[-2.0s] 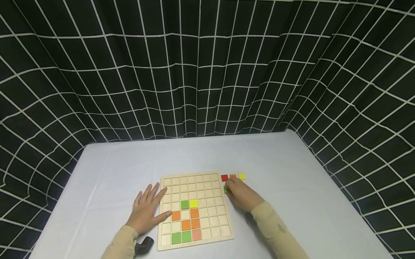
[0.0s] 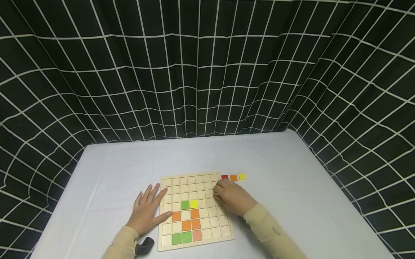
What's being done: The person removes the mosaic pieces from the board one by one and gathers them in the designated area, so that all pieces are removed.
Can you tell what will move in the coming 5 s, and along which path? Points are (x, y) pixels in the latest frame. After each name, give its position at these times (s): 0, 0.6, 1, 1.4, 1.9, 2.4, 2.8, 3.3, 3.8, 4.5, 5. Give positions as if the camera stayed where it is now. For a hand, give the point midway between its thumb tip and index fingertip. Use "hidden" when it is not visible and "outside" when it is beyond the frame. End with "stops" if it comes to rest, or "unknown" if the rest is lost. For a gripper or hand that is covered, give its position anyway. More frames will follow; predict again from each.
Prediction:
yellow square tile: (194, 204) (194, 204) (193, 205) (193, 204) (193, 205) (193, 206) (195, 204) (207, 194) (216, 192) (232, 186) (239, 180)
right hand: (220, 196) (200, 205) (197, 204) (197, 204) (196, 207) (196, 207) (199, 203) (209, 193) (219, 191) (236, 185) (242, 182)

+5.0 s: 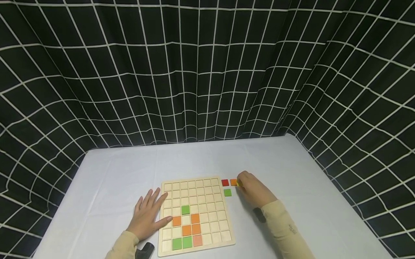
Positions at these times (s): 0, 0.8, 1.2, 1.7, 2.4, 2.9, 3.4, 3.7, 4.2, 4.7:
yellow square tile: (239, 184) (248, 181) stops
right hand: (242, 186) (251, 182) (253, 182) (253, 183) (253, 184) (240, 182) (212, 197) (201, 201) (189, 210) (187, 211)

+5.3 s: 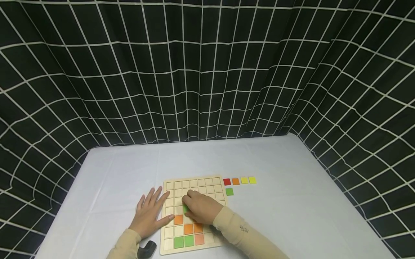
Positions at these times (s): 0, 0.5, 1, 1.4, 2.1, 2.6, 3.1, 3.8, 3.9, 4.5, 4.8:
green square tile: (185, 209) (185, 209) (194, 204) (213, 195) (233, 191) (238, 191) stops
right hand: (188, 210) (188, 211) (196, 205) (215, 197) (236, 192) (241, 194) (240, 194) (222, 202) (216, 207) (200, 217) (198, 217)

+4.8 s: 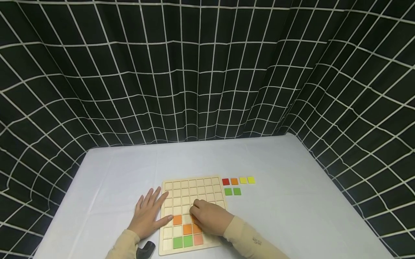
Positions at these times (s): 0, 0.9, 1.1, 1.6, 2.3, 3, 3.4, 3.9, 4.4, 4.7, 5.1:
orange square tile: (195, 219) (195, 218) (199, 213) (219, 201) (245, 190) stops
right hand: (197, 217) (196, 218) (198, 213) (221, 202) (247, 191) (248, 194) (247, 193) (228, 203) (201, 225) (197, 230) (196, 229)

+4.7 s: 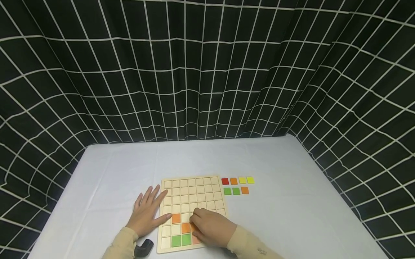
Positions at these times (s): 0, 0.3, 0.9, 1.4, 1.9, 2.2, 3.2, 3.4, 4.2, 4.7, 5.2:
orange square tile: (194, 228) (194, 228) (193, 229) (195, 226) (216, 210) (226, 206) (230, 203) stops
right hand: (196, 229) (196, 228) (195, 228) (198, 224) (218, 209) (228, 205) (232, 205) (233, 205) (197, 220) (190, 226) (187, 234)

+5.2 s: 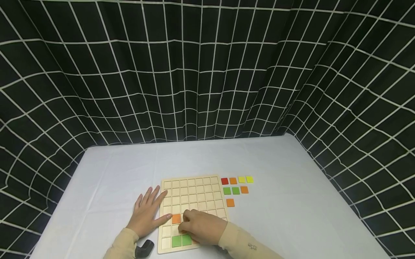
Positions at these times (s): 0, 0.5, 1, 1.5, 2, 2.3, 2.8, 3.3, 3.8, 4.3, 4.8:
orange square tile: (185, 227) (185, 226) (185, 228) (203, 216) (229, 202) (238, 202) stops
right hand: (188, 234) (188, 235) (188, 233) (204, 216) (232, 203) (240, 202) (242, 205) (241, 205) (223, 215) (207, 234) (205, 235)

